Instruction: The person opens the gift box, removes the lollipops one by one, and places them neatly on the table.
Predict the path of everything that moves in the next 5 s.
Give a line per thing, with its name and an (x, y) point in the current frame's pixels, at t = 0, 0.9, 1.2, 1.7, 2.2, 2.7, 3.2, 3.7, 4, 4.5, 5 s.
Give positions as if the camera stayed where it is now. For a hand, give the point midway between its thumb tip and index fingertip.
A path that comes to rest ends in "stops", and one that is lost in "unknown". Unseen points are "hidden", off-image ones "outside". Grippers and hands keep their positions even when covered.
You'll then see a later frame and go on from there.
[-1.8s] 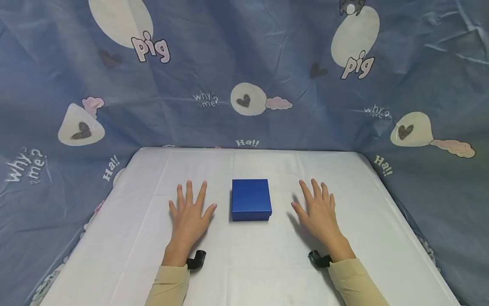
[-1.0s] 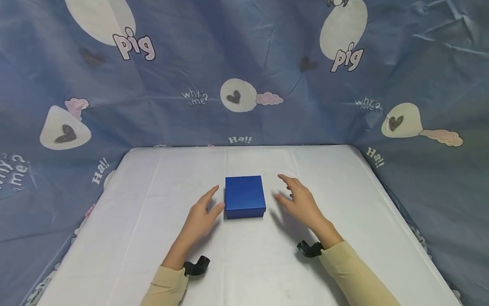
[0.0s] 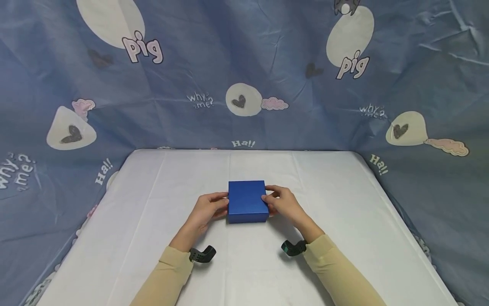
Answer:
blue gift box lid: (248, 198) (248, 197) (248, 196) (247, 193) (241, 190) (227, 182) (209, 181) (198, 187) (193, 188) (182, 192) (177, 201)
left hand: (223, 197) (224, 196) (224, 196) (223, 192) (216, 185) (200, 180) (181, 182) (170, 189) (164, 192) (152, 197) (147, 202)
right hand: (258, 192) (258, 191) (258, 189) (258, 185) (254, 179) (242, 177) (227, 180) (217, 182) (211, 183) (199, 191) (191, 202)

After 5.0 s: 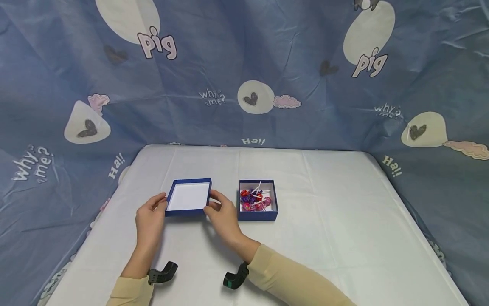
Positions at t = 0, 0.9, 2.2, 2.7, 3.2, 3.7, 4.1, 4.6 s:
blue gift box lid: (189, 197) (187, 207) stops
left hand: (159, 197) (160, 207) (170, 188) (204, 186) (227, 194) (237, 199) stops
right hand: (202, 198) (199, 210) (205, 199) (225, 193) (248, 192) (259, 193) (261, 195) (259, 200)

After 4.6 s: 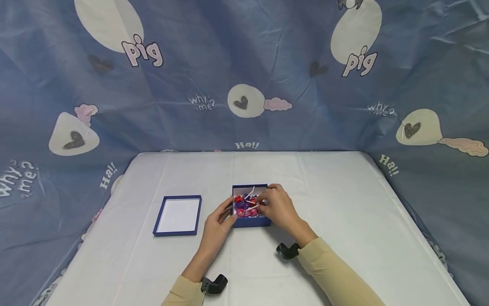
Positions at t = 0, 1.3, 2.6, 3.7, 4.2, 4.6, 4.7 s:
pink lollipop: (241, 212) (243, 209) (253, 194) (270, 182) (273, 185) (274, 189) (274, 191)
right hand: (252, 205) (253, 202) (264, 190) (281, 180) (283, 183) stops

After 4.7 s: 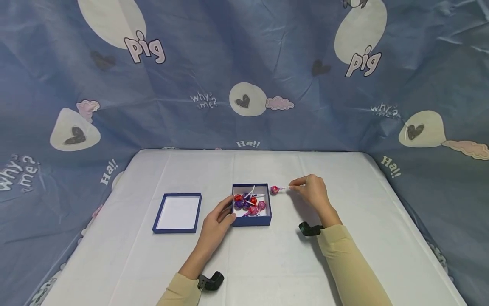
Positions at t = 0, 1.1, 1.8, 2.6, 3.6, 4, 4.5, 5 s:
right hand: (285, 186) (286, 192) (286, 184) (259, 181) (246, 192) (245, 194) (241, 197) (240, 198)

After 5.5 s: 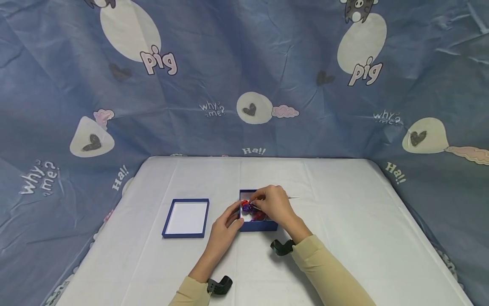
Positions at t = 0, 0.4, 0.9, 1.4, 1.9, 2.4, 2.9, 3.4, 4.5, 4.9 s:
purple lollipop: (247, 207) (247, 205) (251, 199) (256, 194) (268, 190) (281, 191) (285, 196) (285, 202) stops
right hand: (247, 200) (249, 197) (253, 192) (259, 188) (272, 184) (284, 185) (289, 190) (289, 195) (291, 202) (291, 204)

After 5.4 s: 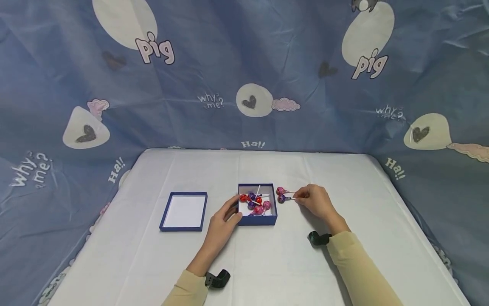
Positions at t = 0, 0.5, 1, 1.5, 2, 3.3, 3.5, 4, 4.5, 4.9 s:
right hand: (290, 199) (291, 200) (293, 199) (295, 190) (287, 185) (262, 193) (258, 196) (255, 201) stops

